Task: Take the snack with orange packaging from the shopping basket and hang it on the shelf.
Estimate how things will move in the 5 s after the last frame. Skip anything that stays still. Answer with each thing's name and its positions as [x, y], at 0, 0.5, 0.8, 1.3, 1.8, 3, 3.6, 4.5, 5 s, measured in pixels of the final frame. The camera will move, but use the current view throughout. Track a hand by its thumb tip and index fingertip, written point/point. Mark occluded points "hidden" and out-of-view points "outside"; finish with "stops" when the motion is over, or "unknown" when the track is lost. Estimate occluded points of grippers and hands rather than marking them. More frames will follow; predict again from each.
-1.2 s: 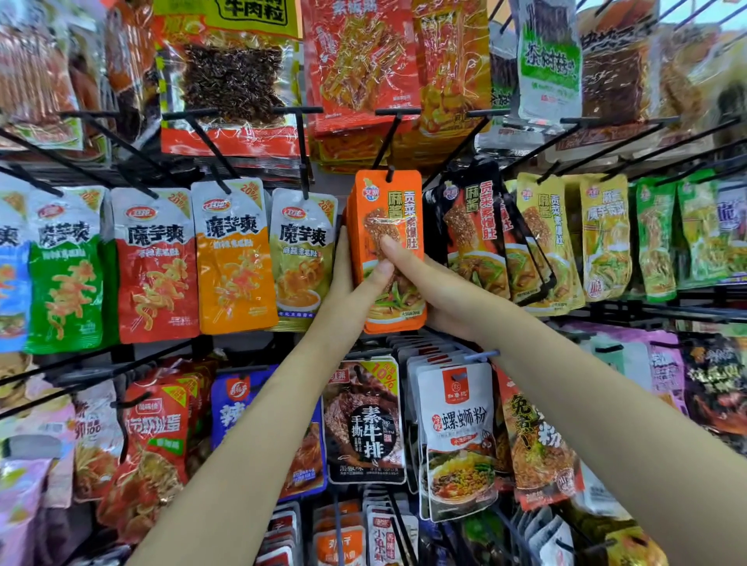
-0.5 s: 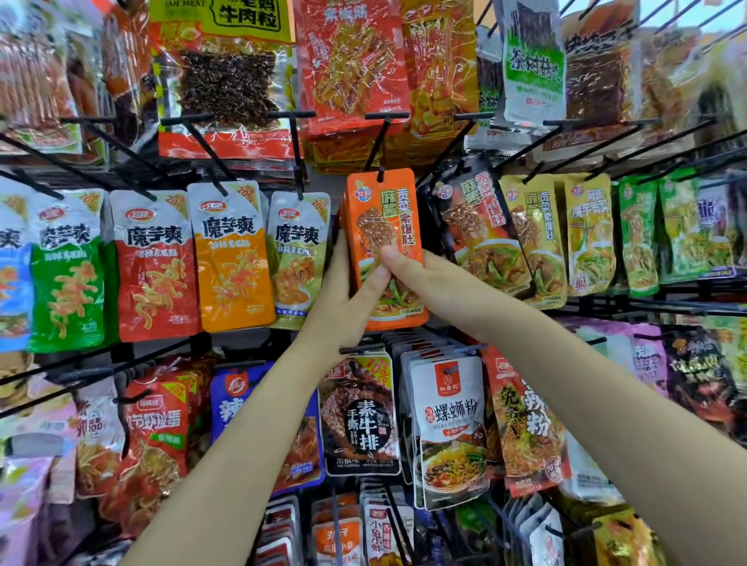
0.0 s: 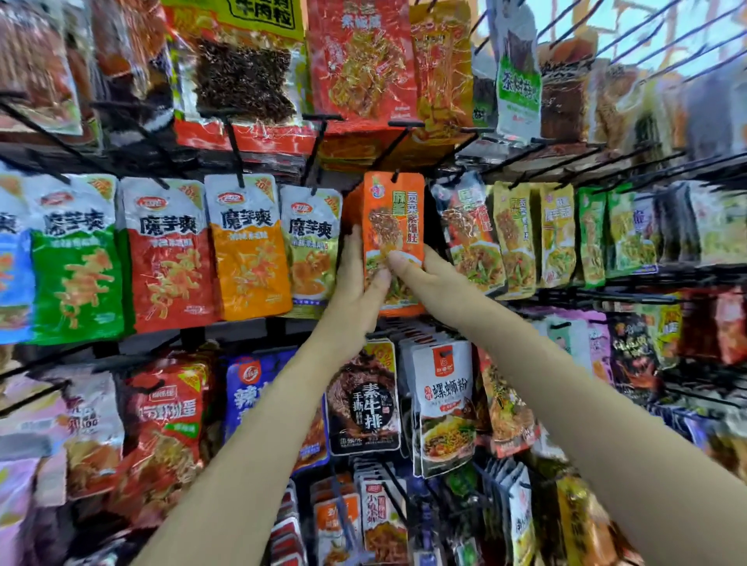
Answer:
left hand: [386, 265]/[361, 222] [373, 281]/[359, 242] [317, 297]/[309, 245] [280, 308]/[261, 273] [242, 324]/[220, 303] [435, 315]/[419, 276] [515, 300]/[479, 255] [508, 300]/[475, 258] [567, 259]/[510, 217]
right hand: [383, 247]/[395, 237] [392, 253]/[444, 217] [338, 252]/[435, 193] [370, 243]/[443, 188] [296, 259]/[335, 237] [463, 251]/[482, 253] [510, 238]/[532, 230] [499, 247]/[527, 229] [549, 226]/[543, 222]

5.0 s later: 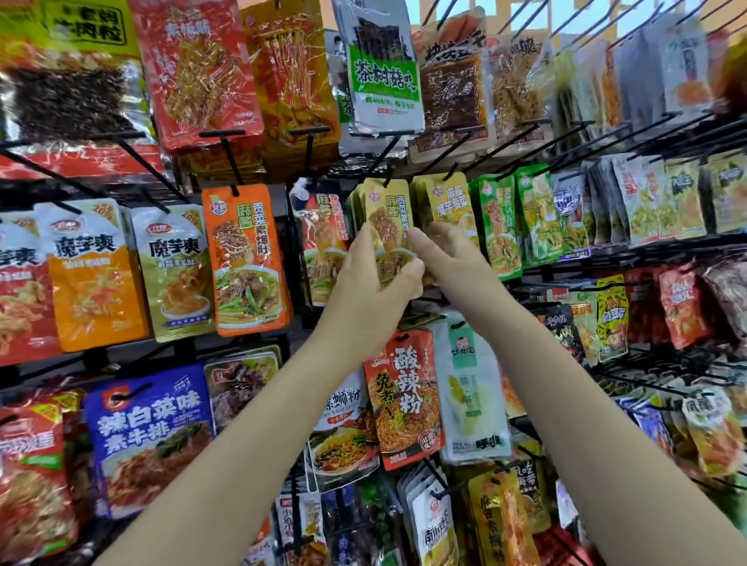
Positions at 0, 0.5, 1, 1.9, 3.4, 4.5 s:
left hand: [419, 259]/[373, 217] [384, 270]/[350, 241] [386, 263]/[352, 244] [301, 260]/[284, 221] [325, 269]/[291, 240] [245, 288]/[212, 251]
right hand: [408, 224]/[428, 217] [401, 257]/[412, 256] [404, 248]/[418, 263] [321, 246]/[348, 213] [333, 253]/[347, 239] [263, 279]/[277, 243]

